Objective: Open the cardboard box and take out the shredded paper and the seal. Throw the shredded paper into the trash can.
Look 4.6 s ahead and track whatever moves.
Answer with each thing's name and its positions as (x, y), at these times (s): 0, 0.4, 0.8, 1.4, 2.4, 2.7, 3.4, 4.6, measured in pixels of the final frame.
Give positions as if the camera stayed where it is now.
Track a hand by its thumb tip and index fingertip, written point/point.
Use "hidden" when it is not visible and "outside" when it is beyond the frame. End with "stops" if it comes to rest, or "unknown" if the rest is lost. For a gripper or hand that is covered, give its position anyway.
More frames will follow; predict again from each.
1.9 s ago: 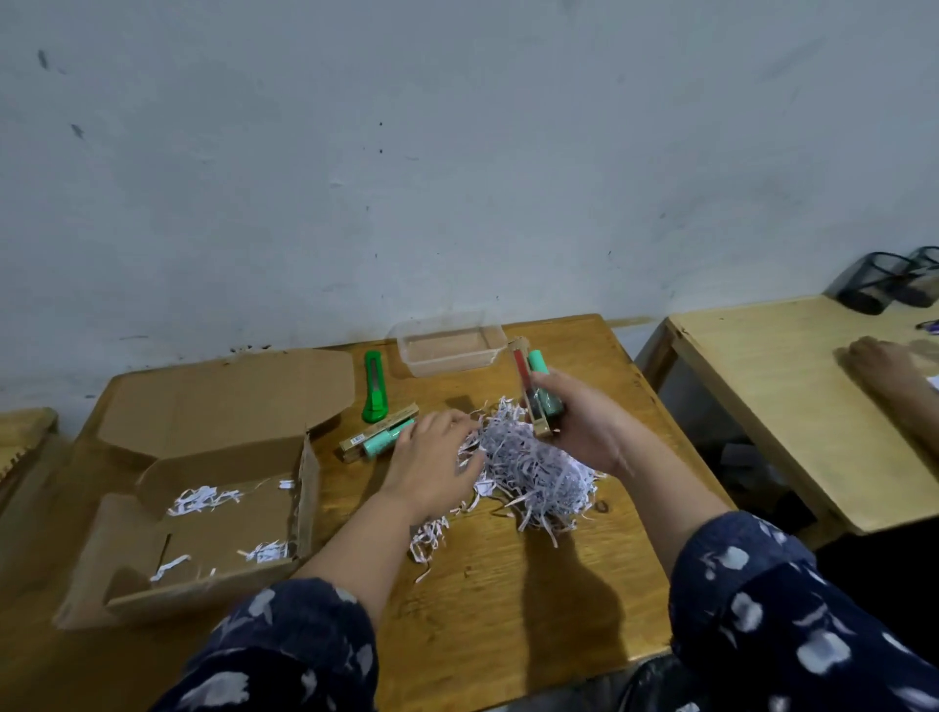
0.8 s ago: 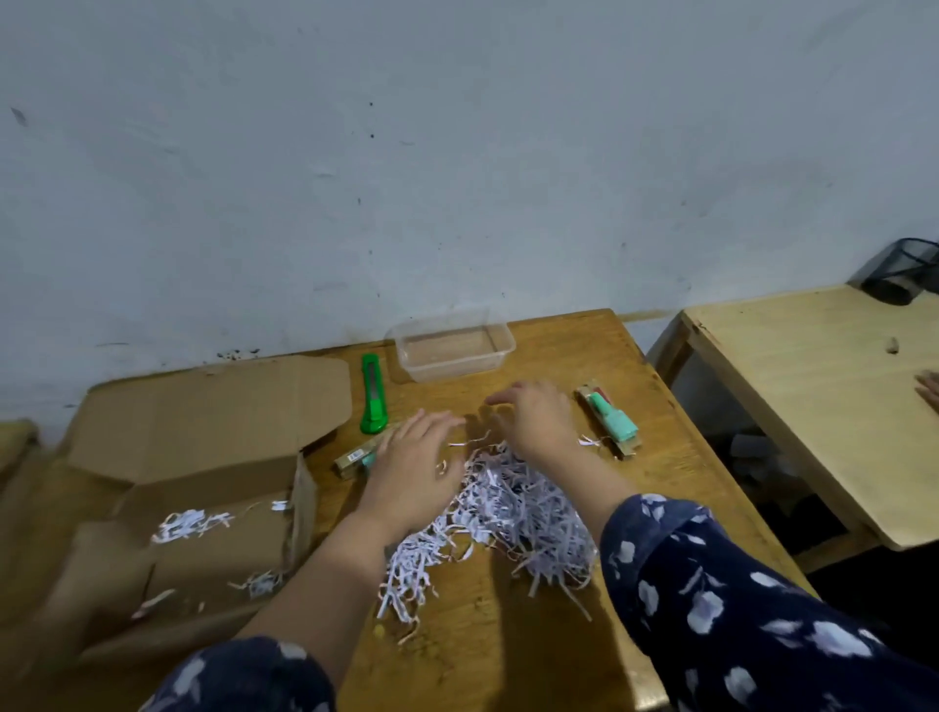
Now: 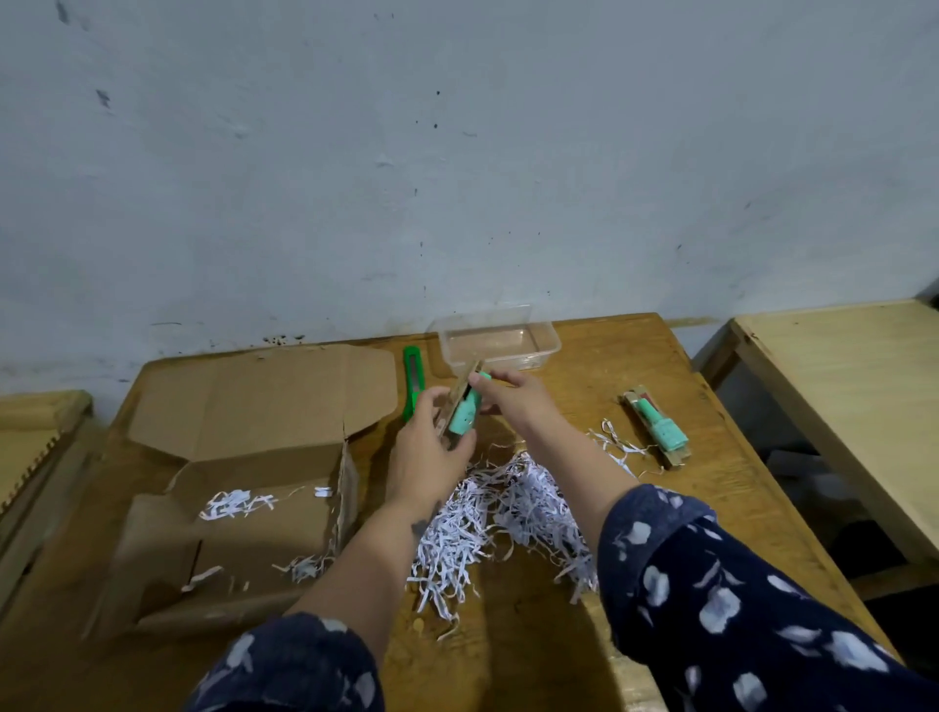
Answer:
mint green seal with wooden piece: (462, 405) (607, 380) (651, 403) (600, 413) (607, 429) stops
pile of white shredded paper: (499, 521) (499, 521) (546, 504) (527, 552) (498, 562) (510, 526) (553, 472) outside
left hand: (473, 428)/(458, 395) (541, 435)/(548, 423) (660, 476)/(640, 443) (596, 512)/(594, 487) (468, 567)/(449, 497) (494, 526)/(484, 460) (553, 448)/(531, 411) outside
right hand: (474, 376)/(477, 374) (603, 358)/(609, 352) (635, 395)/(656, 369) (594, 426)/(610, 397) (501, 592)/(546, 499) (507, 565)/(522, 463) (543, 467)/(542, 423) outside

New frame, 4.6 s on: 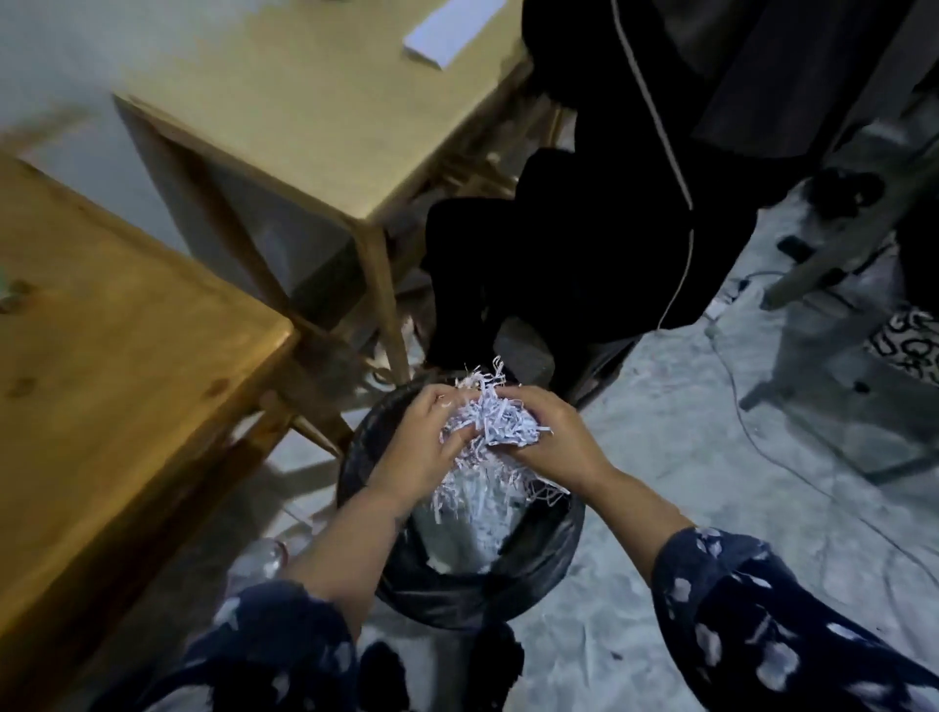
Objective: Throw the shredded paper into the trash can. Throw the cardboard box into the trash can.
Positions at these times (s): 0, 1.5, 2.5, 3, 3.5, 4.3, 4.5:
pile of white shredded paper: (487, 433) (466, 490) stops
left hand: (473, 422)/(479, 393) (122, 567)/(146, 518) outside outside (208, 427)/(171, 373) (160, 473)/(138, 406) outside
right hand: (487, 451)/(491, 395) (204, 503)/(179, 470) outside (5, 532)/outside (411, 415)/(401, 417) (305, 423)/(293, 424) (154, 431)/(147, 432)

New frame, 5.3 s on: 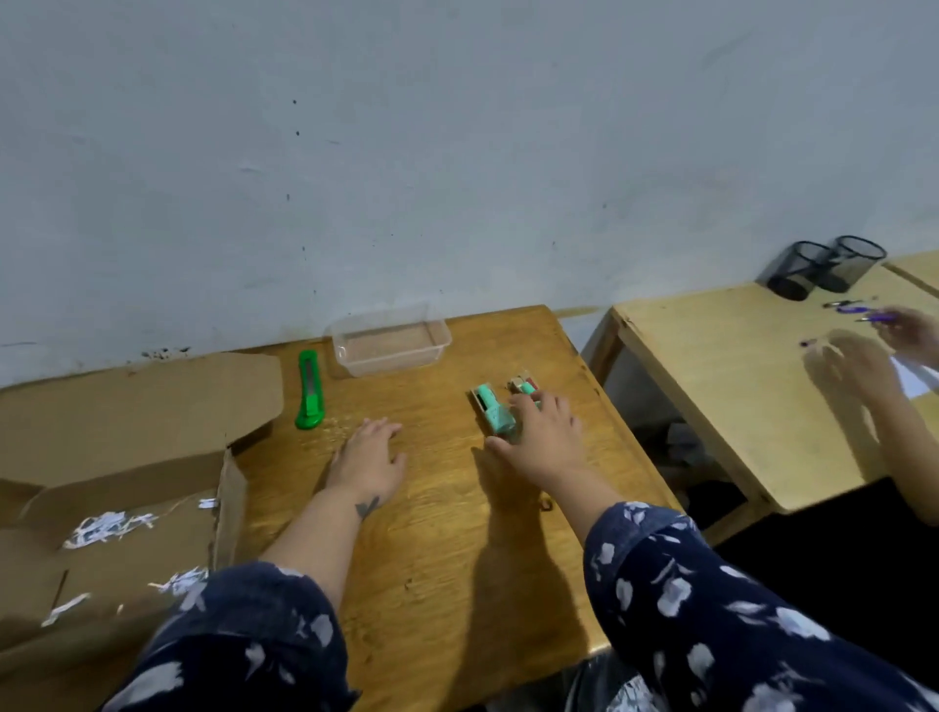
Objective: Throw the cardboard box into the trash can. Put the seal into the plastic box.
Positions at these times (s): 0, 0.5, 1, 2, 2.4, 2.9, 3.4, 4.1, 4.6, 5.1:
open brown cardboard box: (117, 506) (117, 506) (97, 533) (198, 502) (536, 579) outside outside outside outside outside
left hand: (404, 451)/(399, 422) (270, 416)/(287, 404) outside (131, 486)/(140, 438) (458, 535)/(466, 482) outside/(754, 654) outside/(650, 699) outside (744, 710)/(758, 682) (459, 531)/(467, 501)
right hand: (489, 435)/(512, 392) (342, 427)/(359, 399) (219, 470)/(256, 444) (317, 474)/(344, 451) (638, 590)/(650, 559) outside outside outside outside/(792, 711) (574, 534)/(565, 503)

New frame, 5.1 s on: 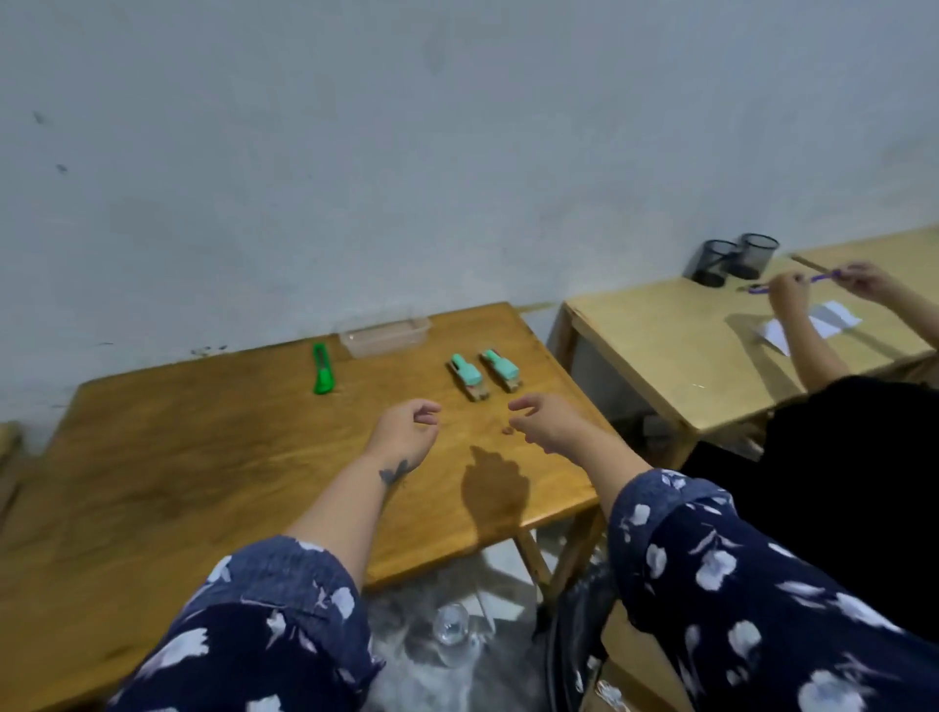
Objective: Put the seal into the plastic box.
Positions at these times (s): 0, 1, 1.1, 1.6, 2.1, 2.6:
mint green seal with wooden piece: (500, 368) (488, 358) (479, 359) (434, 301) (376, 324) (371, 330)
mint green seal with wooden piece: (468, 376) (466, 370) (465, 362) (422, 307) (376, 334) (370, 342)
left hand: (433, 425)/(439, 409) (368, 335)/(331, 327) (373, 338)/(333, 330) (374, 342)/(339, 322) stops
right hand: (512, 416)/(508, 405) (452, 372)/(500, 341) (456, 371)/(488, 344) (421, 318)/(430, 287) (384, 337)/(367, 316) (369, 345)/(357, 326)

